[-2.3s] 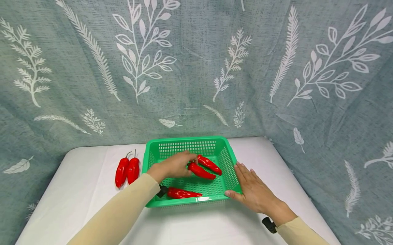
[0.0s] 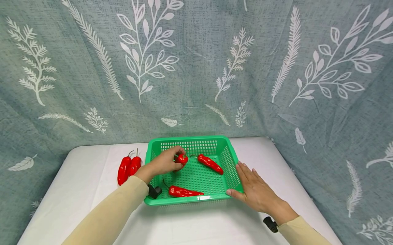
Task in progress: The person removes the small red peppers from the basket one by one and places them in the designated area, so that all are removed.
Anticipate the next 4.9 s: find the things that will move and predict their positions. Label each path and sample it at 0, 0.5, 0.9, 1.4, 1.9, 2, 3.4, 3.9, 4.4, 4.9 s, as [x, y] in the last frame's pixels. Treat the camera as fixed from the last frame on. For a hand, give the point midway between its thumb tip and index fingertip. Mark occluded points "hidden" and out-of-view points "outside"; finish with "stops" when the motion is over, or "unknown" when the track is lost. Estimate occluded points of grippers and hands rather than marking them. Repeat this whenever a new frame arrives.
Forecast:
small red pepper: [182, 160] [179, 159] [173, 155] [158, 151] [135, 149] [128, 153] [105, 162] [107, 167] [108, 168] [112, 170]
left hand: [189, 159] [188, 151] [183, 144] [167, 138] [144, 138] [138, 140] [115, 150] [116, 155] [117, 157] [121, 157]

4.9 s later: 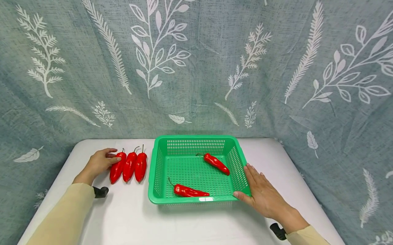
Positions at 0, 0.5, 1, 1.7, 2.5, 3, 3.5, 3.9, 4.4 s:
left hand: [126, 154] [126, 157] [127, 155] [130, 147] [192, 134] [216, 142] [219, 151] [218, 156] [217, 159]

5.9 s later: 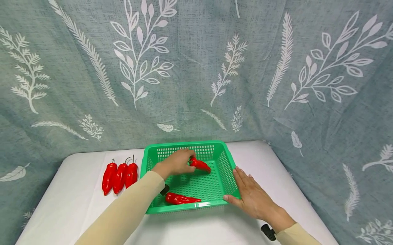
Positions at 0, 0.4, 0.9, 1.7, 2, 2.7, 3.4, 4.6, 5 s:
small red pepper: [200, 165] [193, 164] [185, 163] [178, 168] [177, 167] [170, 160] [147, 156] [90, 170] [87, 175]
left hand: [199, 164] [194, 160] [189, 158] [188, 163] [187, 158] [178, 150] [156, 144] [100, 159] [97, 165]

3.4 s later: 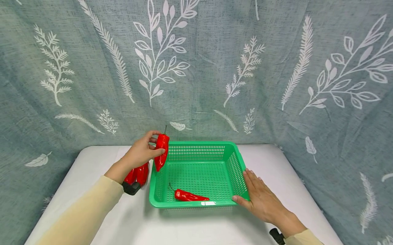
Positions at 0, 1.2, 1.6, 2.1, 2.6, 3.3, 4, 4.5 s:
small red pepper: [161, 152] [106, 163] [104, 167] [105, 171] [109, 170] [111, 171] stops
left hand: [169, 141] [115, 153] [112, 159] [114, 162] [118, 160] [119, 161] [120, 157] [135, 145]

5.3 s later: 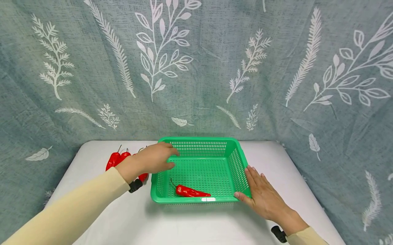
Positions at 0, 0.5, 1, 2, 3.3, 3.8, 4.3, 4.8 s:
small red pepper: [190, 192] [190, 192] [190, 192] [198, 189] [200, 175] [196, 169] [192, 165] [188, 157]
left hand: [182, 159] [198, 179] [197, 186] [191, 181] [197, 171] [194, 166] [193, 163] [194, 152]

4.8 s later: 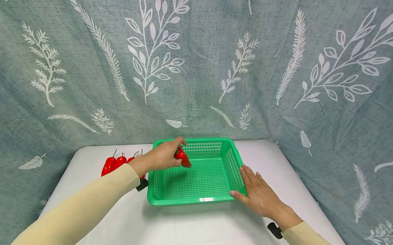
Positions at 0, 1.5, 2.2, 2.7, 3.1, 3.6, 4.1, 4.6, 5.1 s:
small red pepper: [183, 158] [155, 149] [139, 148] [129, 149] [122, 153] [111, 161] [107, 170] [91, 168] [87, 167]
left hand: [189, 153] [157, 138] [143, 139] [133, 138] [127, 141] [121, 149] [116, 158] [100, 157] [97, 155]

